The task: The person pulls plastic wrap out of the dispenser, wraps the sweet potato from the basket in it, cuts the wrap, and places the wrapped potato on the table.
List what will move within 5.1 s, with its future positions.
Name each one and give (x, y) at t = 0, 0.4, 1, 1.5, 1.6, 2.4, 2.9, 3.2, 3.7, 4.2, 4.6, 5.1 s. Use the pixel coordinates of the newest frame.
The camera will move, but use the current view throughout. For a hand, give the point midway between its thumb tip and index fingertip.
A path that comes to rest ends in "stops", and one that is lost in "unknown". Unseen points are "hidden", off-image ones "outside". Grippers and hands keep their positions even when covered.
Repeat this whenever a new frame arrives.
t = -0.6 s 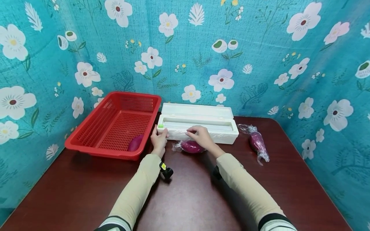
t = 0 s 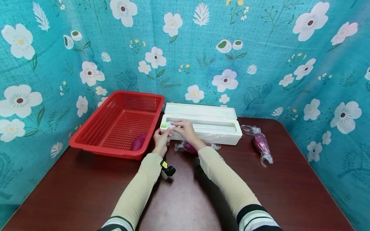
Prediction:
green sliding cutter: (164, 126) (164, 126) hidden hidden hidden hidden hidden hidden (175, 126) stops
right hand: (174, 126) (169, 126) (165, 126) (168, 125) (168, 125) (169, 126) (171, 126) (176, 127) stops

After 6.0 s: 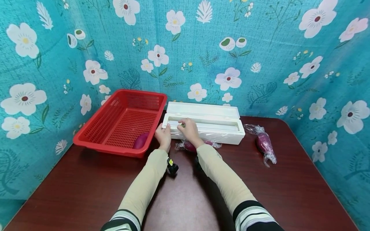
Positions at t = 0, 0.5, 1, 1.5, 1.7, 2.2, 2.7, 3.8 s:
green sliding cutter: (182, 124) (197, 125) (207, 127) (208, 128) (211, 128) (221, 129) (224, 130) (239, 131)
right hand: (181, 124) (195, 125) (205, 127) (208, 128) (211, 127) (218, 130) (224, 130) (237, 130)

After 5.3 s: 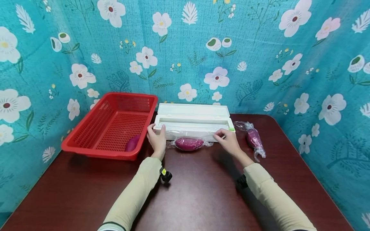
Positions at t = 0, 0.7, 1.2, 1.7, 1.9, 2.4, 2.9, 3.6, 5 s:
plastic-wrapped purple sweet potato: (189, 144) (190, 144) (191, 148) (194, 151) (195, 152) (196, 152) (197, 151) (196, 152) (243, 128)
left hand: (163, 125) (183, 145) (184, 148) (188, 149) (188, 149) (192, 151) stops
right hand: (217, 136) (206, 145) (204, 149) (207, 153) (208, 153) (210, 154) (207, 151) (208, 152) (252, 132)

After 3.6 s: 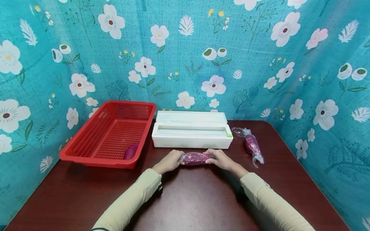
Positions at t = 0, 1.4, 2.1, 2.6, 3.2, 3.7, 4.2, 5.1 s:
plastic-wrapped purple sweet potato: (195, 158) (240, 134) (240, 139) (237, 144) stops
left hand: (189, 161) (189, 160) (191, 164) (189, 164) (184, 153) (179, 144) (172, 136) (169, 136)
right hand: (207, 159) (250, 138) (248, 146) (245, 150) (241, 138) (228, 134) (222, 133) (223, 136)

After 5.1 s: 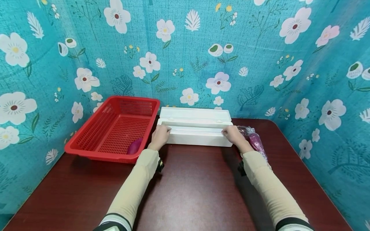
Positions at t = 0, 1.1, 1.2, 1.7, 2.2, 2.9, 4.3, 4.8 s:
clear plastic wrap sheet: hidden hidden hidden (196, 128) (196, 127) (197, 124) (199, 114) (200, 110)
left hand: (173, 132) (173, 126) (173, 126) (173, 125) (173, 122) (171, 115) (171, 95) (170, 87)
right hand: (226, 134) (226, 128) (226, 128) (225, 127) (226, 126) (229, 118) (238, 98) (240, 89)

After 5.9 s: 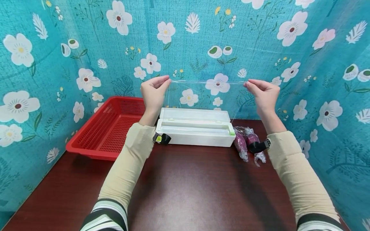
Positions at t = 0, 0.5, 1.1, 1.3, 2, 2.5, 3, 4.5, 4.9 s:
clear plastic wrap sheet: (202, 105) (203, 108) (206, 125) (206, 133) (201, 166) (198, 174) stops
left hand: (173, 76) (172, 84) (171, 116) (169, 130) (168, 175) (171, 192) (172, 192) (154, 156) (140, 141)
right hand: (252, 80) (258, 87) (266, 118) (267, 135) (249, 196) (235, 195) (229, 195) stops

